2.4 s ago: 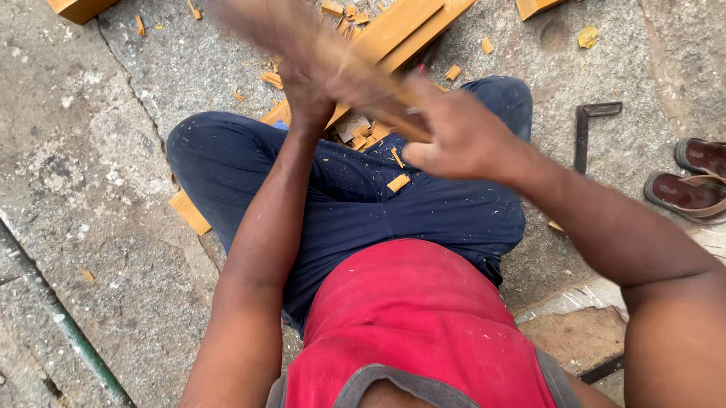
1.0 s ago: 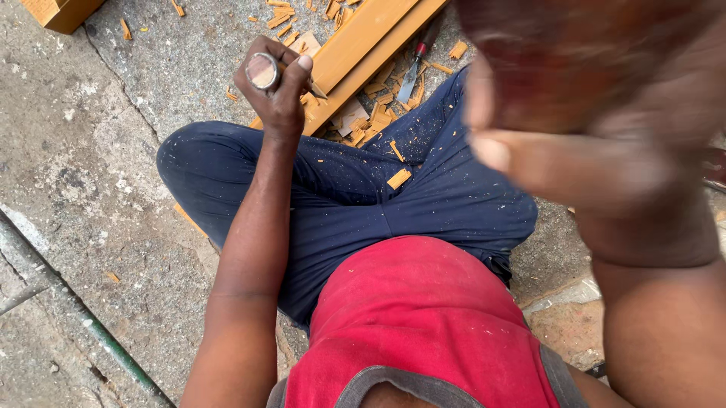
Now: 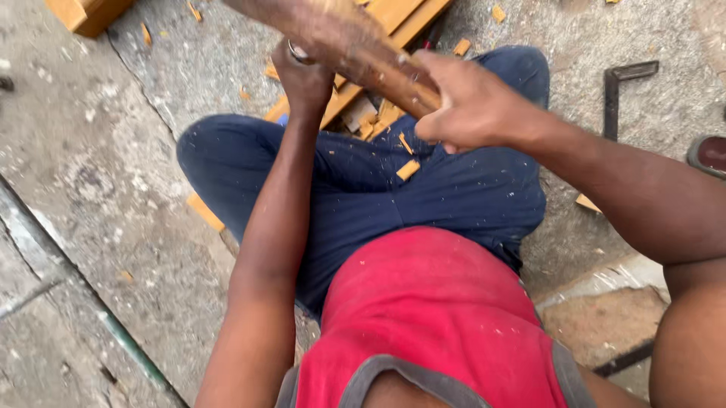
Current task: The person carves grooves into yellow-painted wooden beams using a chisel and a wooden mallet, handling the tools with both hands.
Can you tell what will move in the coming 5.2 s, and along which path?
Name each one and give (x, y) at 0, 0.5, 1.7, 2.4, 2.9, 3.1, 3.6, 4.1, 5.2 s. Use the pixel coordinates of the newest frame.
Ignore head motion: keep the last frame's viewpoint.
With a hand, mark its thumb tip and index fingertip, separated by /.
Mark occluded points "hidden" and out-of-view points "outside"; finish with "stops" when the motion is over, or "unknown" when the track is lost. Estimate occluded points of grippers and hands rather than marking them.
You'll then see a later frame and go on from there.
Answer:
wooden mallet: (335, 48) (321, 60) (479, 85) (483, 89) (482, 69) (457, 42) (359, 39) (312, 66) (476, 69)
wood-handled chisel with teal blade: (299, 51) (292, 74) (272, 95) (284, 97) (282, 90) (281, 93) (284, 82) (287, 90) (274, 77)
left hand: (332, 50)/(322, 47) (325, 62)/(311, 50) (292, 79)/(289, 88) (303, 82)/(301, 89) (300, 74)/(298, 83) (296, 74)/(293, 83) (305, 73)/(304, 81) (311, 80)/(295, 65) (301, 59)/(280, 56)
right hand: (420, 134)/(404, 75) (419, 129)/(414, 82) (498, 137)/(491, 125) (504, 138)/(495, 126) (491, 123)/(479, 93) (470, 99)/(459, 33) (469, 111)/(456, 49) (426, 149)/(424, 116) (500, 134)/(497, 126)

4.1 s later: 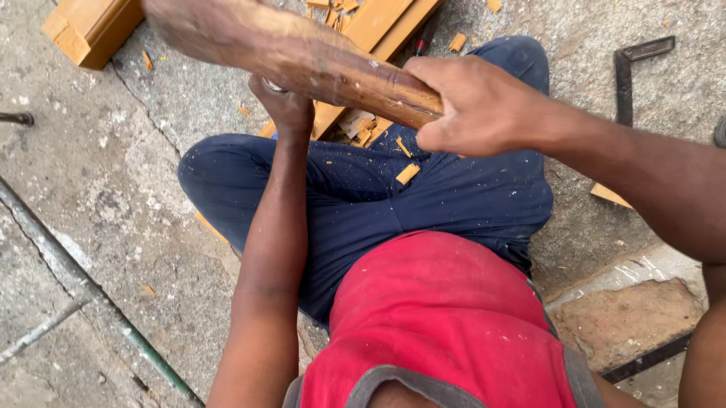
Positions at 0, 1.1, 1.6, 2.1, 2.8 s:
wooden mallet: (295, 57) (473, 47) (490, 28) (491, 11) (368, 65)
wood-handled chisel with teal blade: (277, 85) (257, 72) (314, 102) (299, 95) hidden
left hand: (301, 72)/(283, 57) (284, 50)/(262, 49) (368, 97)/(356, 100) (352, 92)/(332, 88) (339, 41)/(322, 42)
right hand: (424, 137)/(420, 102) (502, 114)/(499, 106) (524, 108)/(514, 100) (527, 98)/(517, 90) (448, 126)/(429, 79)

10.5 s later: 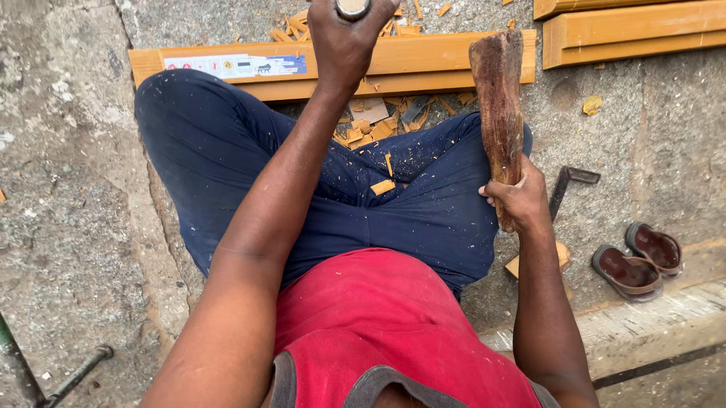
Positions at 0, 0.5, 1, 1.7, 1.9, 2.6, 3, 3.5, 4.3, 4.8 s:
wooden mallet: (500, 119) (540, 72) (425, 43) (504, 188) (530, 181) stops
wood-handled chisel with teal blade: (354, 14) (364, 3) outside outside (381, 6) (485, 65) (470, 56) (468, 57) (471, 50) (460, 60)
yellow notched wooden beam with label: (369, 65) (369, 65) (369, 65) (369, 65) (369, 65) (366, 49) (371, 46) (382, 50) (362, 56) (385, 74)
left hand: outside/(377, 12) outside/(386, 7) outside outside (438, 19)/(395, 18) (354, 111)/(344, 60) (368, 99)/(349, 74) (380, 90)/(362, 45) (324, 94)/(307, 36) (355, 116)/(340, 96)
right hand: (483, 190)/(494, 159) (482, 134)/(522, 91) (449, 141)/(468, 97) (474, 230)/(494, 224) (510, 176)/(521, 177) (444, 93)/(452, 82) (435, 87)/(441, 78) (434, 88)/(439, 79) (476, 50)/(448, 60) (441, 67)/(441, 69)

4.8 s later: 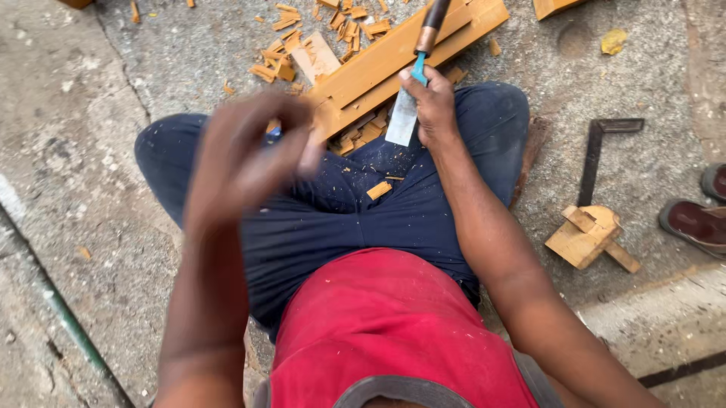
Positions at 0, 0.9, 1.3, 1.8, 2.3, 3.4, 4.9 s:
wooden mallet: (530, 156) (530, 156) (530, 156) (530, 156) (506, 178) (527, 157) (467, 133)
wood-handled chisel with teal blade: (420, 61) (417, 60) (417, 56) (310, 33) (304, 74) (364, 68) (369, 62)
left hand: (296, 153)/(286, 137) (189, 348)/(159, 363) (233, 281)/(209, 272) (368, 28)/(340, 48) (348, 86)/(322, 85) (398, 82)/(382, 67) (399, 77)/(379, 36)
right hand: (402, 75)/(405, 75) (400, 79)/(402, 80) (393, 84)/(395, 83) (361, 133)/(359, 77) (490, 224)/(505, 213) (512, 233)/(508, 196) (478, 208)/(466, 156)

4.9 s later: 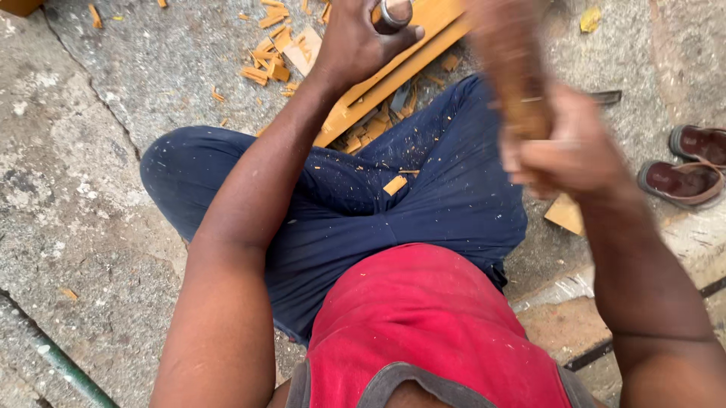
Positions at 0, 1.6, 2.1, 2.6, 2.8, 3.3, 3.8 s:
wooden mallet: (513, 68) (519, 67) (573, 66) (473, 73) (568, 71) (512, 76) (467, 80)
wood-handled chisel with teal blade: (389, 18) (385, 22) (373, 27) (369, 31) (368, 33) (360, 24) (366, 24)
left hand: (420, 31)/outside (418, 29)/(394, 16) (405, 31)/(385, 11) unknown
right hand: (524, 144)/(506, 95) (496, 138)/(511, 83) (541, 147)/(545, 93) (488, 154)/(480, 118) (529, 144)/(530, 98) (500, 158)/(501, 116) (478, 149)/(471, 102)

